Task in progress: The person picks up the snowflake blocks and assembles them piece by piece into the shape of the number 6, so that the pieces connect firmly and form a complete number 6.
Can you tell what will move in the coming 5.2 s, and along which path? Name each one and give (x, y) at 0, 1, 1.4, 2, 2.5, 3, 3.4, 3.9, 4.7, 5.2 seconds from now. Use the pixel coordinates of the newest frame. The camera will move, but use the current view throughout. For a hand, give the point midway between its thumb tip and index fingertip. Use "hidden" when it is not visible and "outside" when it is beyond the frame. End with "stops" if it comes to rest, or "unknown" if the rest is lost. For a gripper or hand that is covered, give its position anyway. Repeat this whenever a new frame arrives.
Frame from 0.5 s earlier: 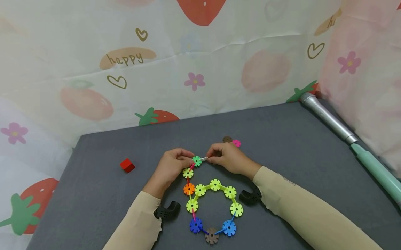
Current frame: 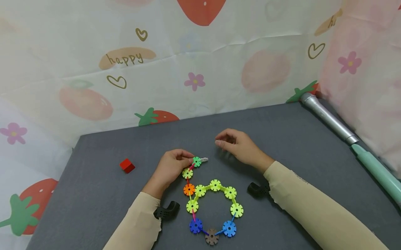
pink snowflake block: (236, 144) (236, 144) (236, 144) (219, 155) (213, 158) (210, 158) stops
left hand: (192, 156) (191, 157) (192, 156) (193, 156) (193, 157) (193, 158) (193, 158) (193, 158) (158, 146) (157, 145)
right hand: (213, 141) (234, 138) (232, 143) (216, 152) (211, 153) (209, 153) (209, 153) (208, 154) (241, 126) (242, 130)

